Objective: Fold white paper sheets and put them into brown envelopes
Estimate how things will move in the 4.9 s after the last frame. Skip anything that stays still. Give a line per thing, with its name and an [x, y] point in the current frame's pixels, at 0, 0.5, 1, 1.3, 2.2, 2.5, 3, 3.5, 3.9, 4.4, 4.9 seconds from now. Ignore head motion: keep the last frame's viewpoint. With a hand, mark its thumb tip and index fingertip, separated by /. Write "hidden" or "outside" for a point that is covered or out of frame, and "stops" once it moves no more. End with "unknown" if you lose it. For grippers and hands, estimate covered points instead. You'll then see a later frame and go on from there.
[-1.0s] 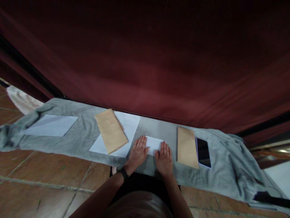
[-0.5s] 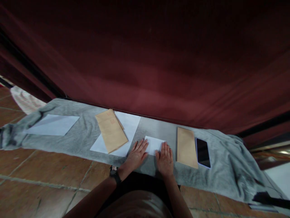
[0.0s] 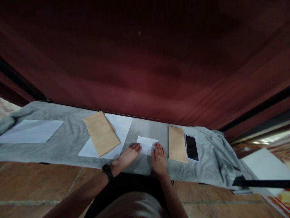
left hand: [135, 151]/[141, 150] [137, 138]/[138, 138] [147, 156]/[148, 147] [144, 156]/[146, 146] [143, 159]/[139, 144] [143, 158]/[139, 145] [140, 154]/[138, 144] [145, 157]/[142, 145] [144, 157]/[141, 144] [143, 157]/[142, 145] [142, 157]/[144, 146]
right hand: [153, 152]/[154, 145] [156, 148]/[155, 145] [155, 150]/[155, 144] [146, 153]/[147, 145] [153, 155]/[159, 146] [144, 156]/[146, 146] [148, 156]/[153, 146] [150, 157]/[157, 147] [154, 157]/[159, 148] [145, 155]/[146, 146] [144, 154]/[146, 145]

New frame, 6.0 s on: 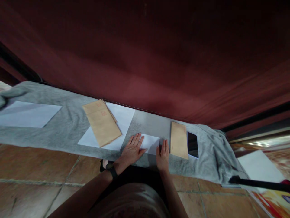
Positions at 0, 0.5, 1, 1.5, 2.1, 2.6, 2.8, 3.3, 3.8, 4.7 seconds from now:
left hand: [144, 150]/[143, 138] [145, 150]/[143, 138] [145, 150]/[143, 138] [145, 150]/[143, 138] [142, 151]/[146, 143] [142, 158]/[142, 144] [140, 157]/[139, 143] [144, 158]/[147, 146] [141, 157]/[145, 145] [141, 152]/[144, 141]
right hand: [158, 149]/[165, 140] [171, 147]/[176, 144] [172, 147]/[174, 144] [170, 148]/[176, 143] [145, 156]/[147, 146] [148, 157]/[153, 146] [150, 158]/[156, 147] [148, 156]/[152, 144] [145, 156]/[150, 145] [151, 152]/[155, 143]

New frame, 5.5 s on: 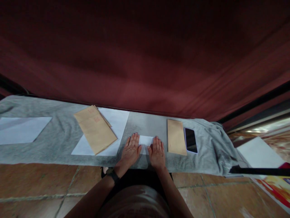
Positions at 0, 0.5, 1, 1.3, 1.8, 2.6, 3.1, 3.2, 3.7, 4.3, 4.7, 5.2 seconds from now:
folded white paper: [145, 145] [145, 145] [148, 146] [151, 139] [145, 142] stops
left hand: [140, 146]/[139, 137] [136, 143]/[135, 135] [140, 143]/[139, 136] [137, 136]/[138, 133] [134, 140]/[135, 129] [143, 155]/[146, 143] [137, 151]/[136, 140] [140, 149]/[140, 139] [157, 149]/[157, 139] [143, 147]/[143, 137] [142, 146]/[143, 137] [139, 145]/[137, 134]
right hand: [149, 148]/[154, 138] [151, 149]/[157, 139] [139, 160]/[146, 145] [152, 147]/[149, 138] [156, 147]/[158, 141] [147, 154]/[149, 143] [150, 155]/[155, 144] [150, 155]/[155, 144] [153, 156]/[153, 146] [150, 150]/[153, 141] [146, 145]/[149, 136] [150, 145]/[154, 136]

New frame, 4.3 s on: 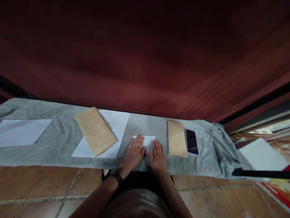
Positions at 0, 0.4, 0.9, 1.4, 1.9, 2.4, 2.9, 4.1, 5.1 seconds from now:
left hand: [143, 149]/[144, 139] [143, 148]/[143, 138] [140, 147]/[137, 136] [137, 146]/[135, 136] [146, 161]/[150, 150] [147, 166]/[148, 152] [144, 168]/[143, 151] [144, 151]/[146, 141] [137, 147]/[134, 136]
right hand: [150, 152]/[153, 143] [147, 147]/[149, 138] [150, 146]/[154, 137] [152, 147]/[156, 138] [144, 160]/[145, 148] [146, 163]/[149, 150] [149, 162]/[153, 149] [146, 149]/[148, 140] [153, 148]/[156, 139]

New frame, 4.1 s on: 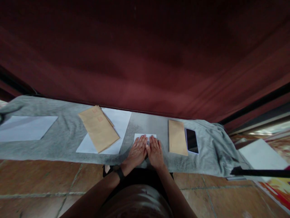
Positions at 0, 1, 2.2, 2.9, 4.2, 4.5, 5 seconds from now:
left hand: [145, 148]/[147, 139] [138, 145]/[136, 134] [145, 156]/[149, 145] [141, 154]/[139, 142] [156, 149]/[155, 140] [155, 146]/[154, 136] [144, 145]/[142, 135]
right hand: [147, 147]/[150, 138] [154, 146]/[157, 137] [150, 152]/[150, 143] [151, 155]/[155, 145] stops

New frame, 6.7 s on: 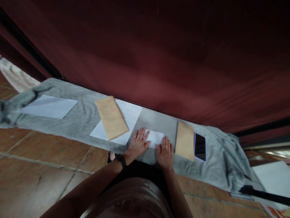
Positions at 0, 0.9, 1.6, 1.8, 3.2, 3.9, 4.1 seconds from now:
right hand: [158, 147]/[164, 138] [163, 149]/[164, 140] [163, 150]/[162, 141] [163, 150]/[162, 141] [165, 146]/[167, 140] [162, 148]/[162, 143] [157, 144]/[157, 137]

